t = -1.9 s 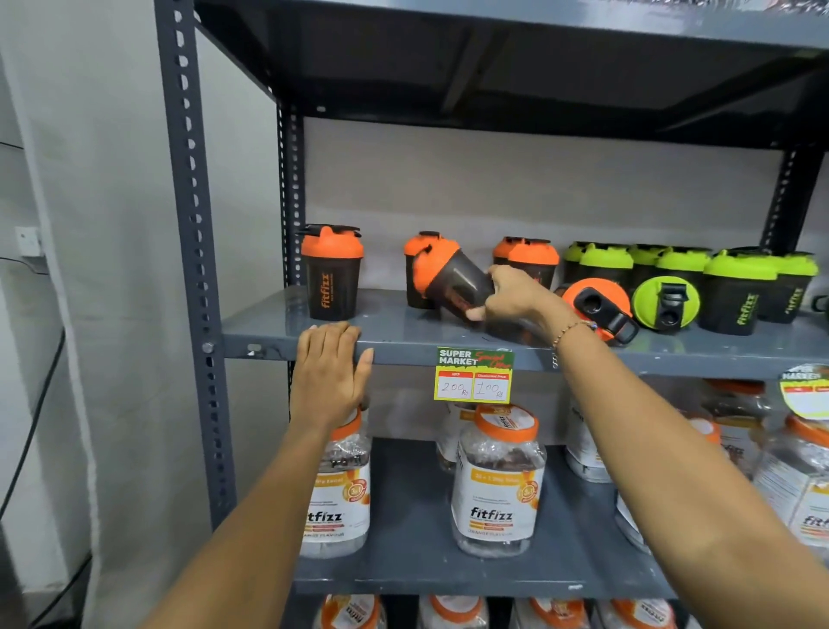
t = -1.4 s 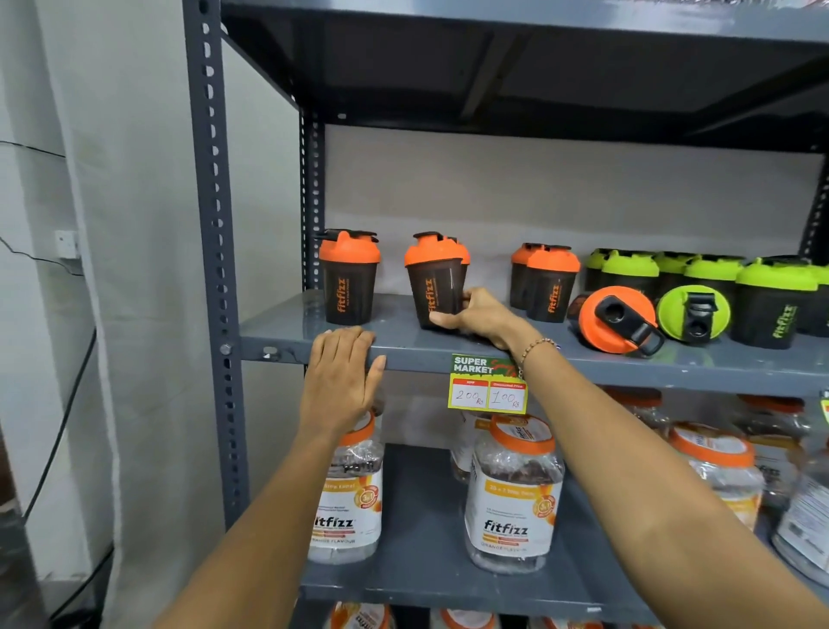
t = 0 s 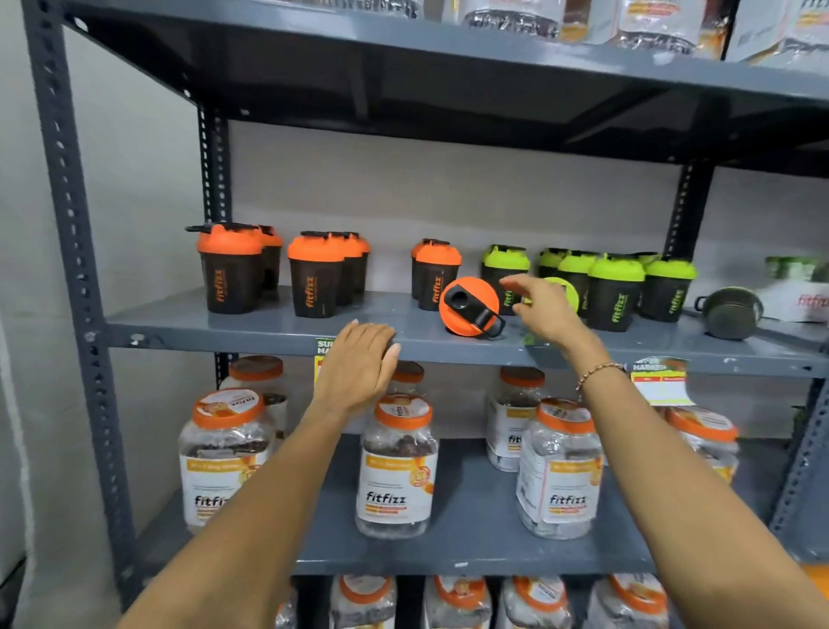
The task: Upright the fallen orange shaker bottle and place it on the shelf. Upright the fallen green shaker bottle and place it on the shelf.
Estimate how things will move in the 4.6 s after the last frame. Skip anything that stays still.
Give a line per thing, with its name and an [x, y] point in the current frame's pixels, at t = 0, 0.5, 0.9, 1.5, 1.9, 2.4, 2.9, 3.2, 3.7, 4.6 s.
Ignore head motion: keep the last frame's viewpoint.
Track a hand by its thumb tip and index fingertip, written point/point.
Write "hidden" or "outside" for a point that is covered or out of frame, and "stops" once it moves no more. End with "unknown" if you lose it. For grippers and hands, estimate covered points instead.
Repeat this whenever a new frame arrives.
black shaker bottle with orange lid: [470, 306] [459, 304] [433, 298] [428, 301] [426, 302] [434, 262] [420, 282] stops
black shaker bottle with green lid and raised loop: [562, 297] [562, 297] [562, 297] [562, 297] [562, 297] [562, 297] [562, 297] [562, 297] [562, 297] [538, 301]
left hand: [392, 346]/[387, 337] [401, 346]/[387, 338] [398, 346]/[387, 332] [399, 347]/[389, 334] [400, 348]/[389, 334] [399, 348]/[387, 336] [358, 345]/[349, 330] [358, 344]/[350, 329] [437, 352]/[433, 340] [486, 354]/[472, 339]
right hand: [522, 310]/[503, 283] [481, 323]/[464, 270] [450, 323]/[443, 280] [438, 307]/[443, 286] [449, 308]/[437, 276] [435, 294]/[437, 273] [419, 312]/[418, 294] [416, 313]/[415, 296] [531, 257]/[526, 242] [538, 328]/[541, 276]

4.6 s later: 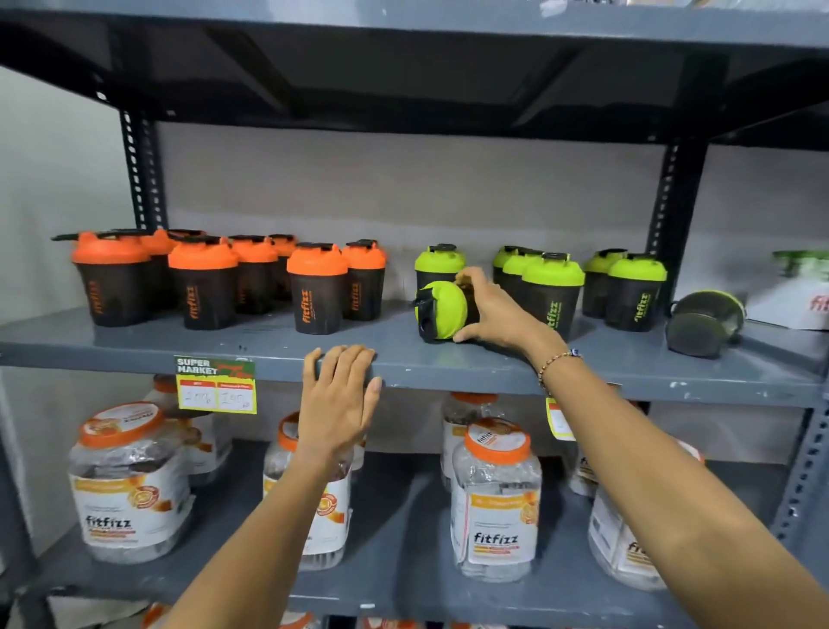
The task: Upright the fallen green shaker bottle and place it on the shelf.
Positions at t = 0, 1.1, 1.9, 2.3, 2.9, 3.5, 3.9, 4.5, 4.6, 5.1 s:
black shaker bottle with green lid and raised loop: [448, 310] [424, 295] stops
black shaker bottle with green lid: [703, 323] [703, 323] [703, 323] [683, 319] [672, 321] [658, 299] [630, 299] [630, 300] [627, 300] [653, 300]
left hand: [372, 374]/[365, 355] [373, 377]/[366, 356] [552, 390]/[531, 369] [613, 387]/[583, 370] [604, 385]/[576, 368] [606, 388]/[577, 368] [607, 388]/[581, 366] [586, 313]/[509, 279] [582, 322]/[503, 288] [569, 328]/[530, 308]
right hand: [450, 342]/[458, 280] [430, 314]/[431, 299] [657, 297]/[640, 288] [752, 314]/[743, 329] [681, 310]/[693, 323] [655, 318]/[661, 312] [622, 331]/[666, 302] [628, 339]/[650, 305] [620, 336]/[651, 304] [639, 334]/[681, 309]

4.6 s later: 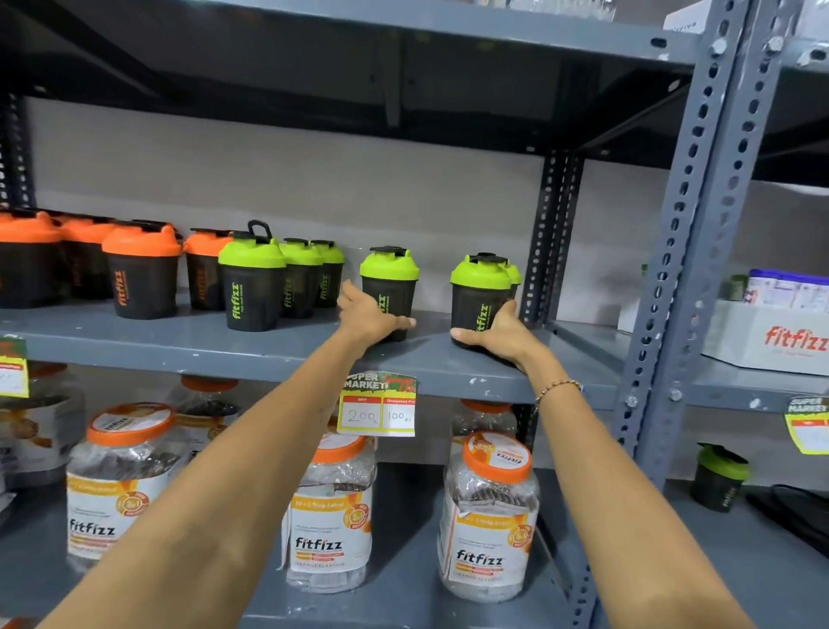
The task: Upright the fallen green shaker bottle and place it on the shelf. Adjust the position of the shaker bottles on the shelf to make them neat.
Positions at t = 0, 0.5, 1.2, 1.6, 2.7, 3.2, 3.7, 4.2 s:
black shaker bottle with orange lid: [143, 270] [143, 270] [143, 270] [143, 270] [137, 268] [157, 269] [186, 271] [184, 270]
black shaker bottle with green lid and raised loop: [253, 281] [253, 281] [253, 281] [253, 281] [253, 281] [275, 280] stops
black shaker bottle with green lid: [479, 301] [505, 303] [504, 303] [502, 302] stops
left hand: [415, 318]/[346, 281] [408, 324]/[369, 302] [409, 326]/[371, 301] [408, 327]/[369, 300] [140, 303]/[65, 258] [158, 304]/[114, 286] [185, 310]/[150, 294] [183, 311]/[153, 296]
right hand: [449, 333]/[496, 305] [475, 334]/[528, 312] [475, 334]/[524, 315] [474, 333]/[524, 313] [224, 316]/[278, 296] [233, 314]/[293, 297] [233, 315]/[289, 301] [234, 313]/[285, 303]

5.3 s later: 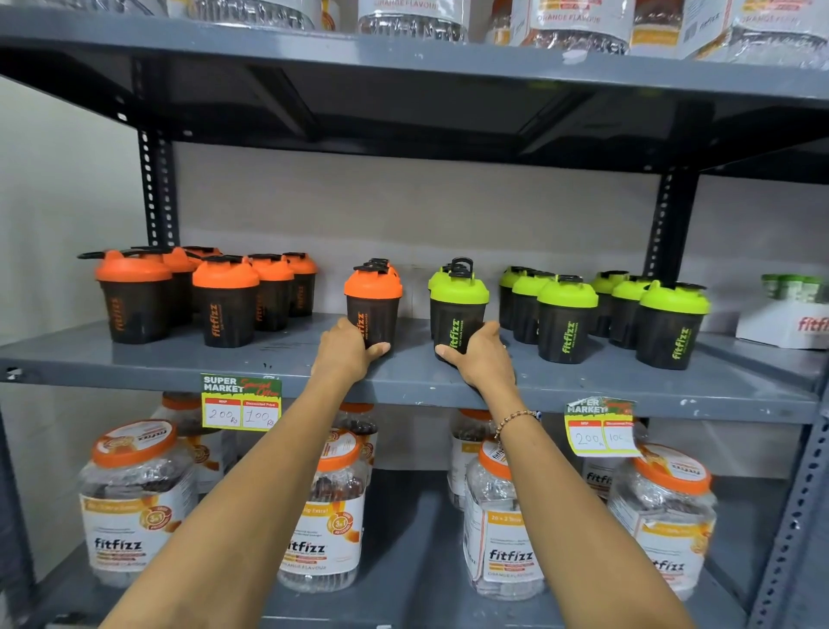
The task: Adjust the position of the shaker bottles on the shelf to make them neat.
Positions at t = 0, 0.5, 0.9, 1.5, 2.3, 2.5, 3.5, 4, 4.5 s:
black shaker bottle with orange lid: [227, 301] [227, 301] [242, 301] [259, 301] [254, 303] [252, 304] [238, 302] [230, 302] [220, 302]
black shaker bottle with orange lid: [135, 296] [135, 296] [132, 295] [144, 294] [140, 294] [133, 292] [124, 292] [122, 293] [116, 295]
left hand: [387, 345]/[351, 332] [238, 328]/[234, 318] [143, 332]/[80, 299] [152, 331]/[114, 318] [150, 334]/[111, 318] [140, 335]/[101, 316] [129, 334]/[89, 309] [131, 333]/[87, 307] [210, 318]/[178, 282]
right hand: [436, 347]/[479, 335] [342, 346]/[337, 347] [197, 335]/[255, 321] [216, 331]/[261, 320] [221, 332]/[267, 322] [220, 331]/[266, 321] [218, 331]/[265, 321] [215, 331]/[263, 321] [329, 333]/[397, 323]

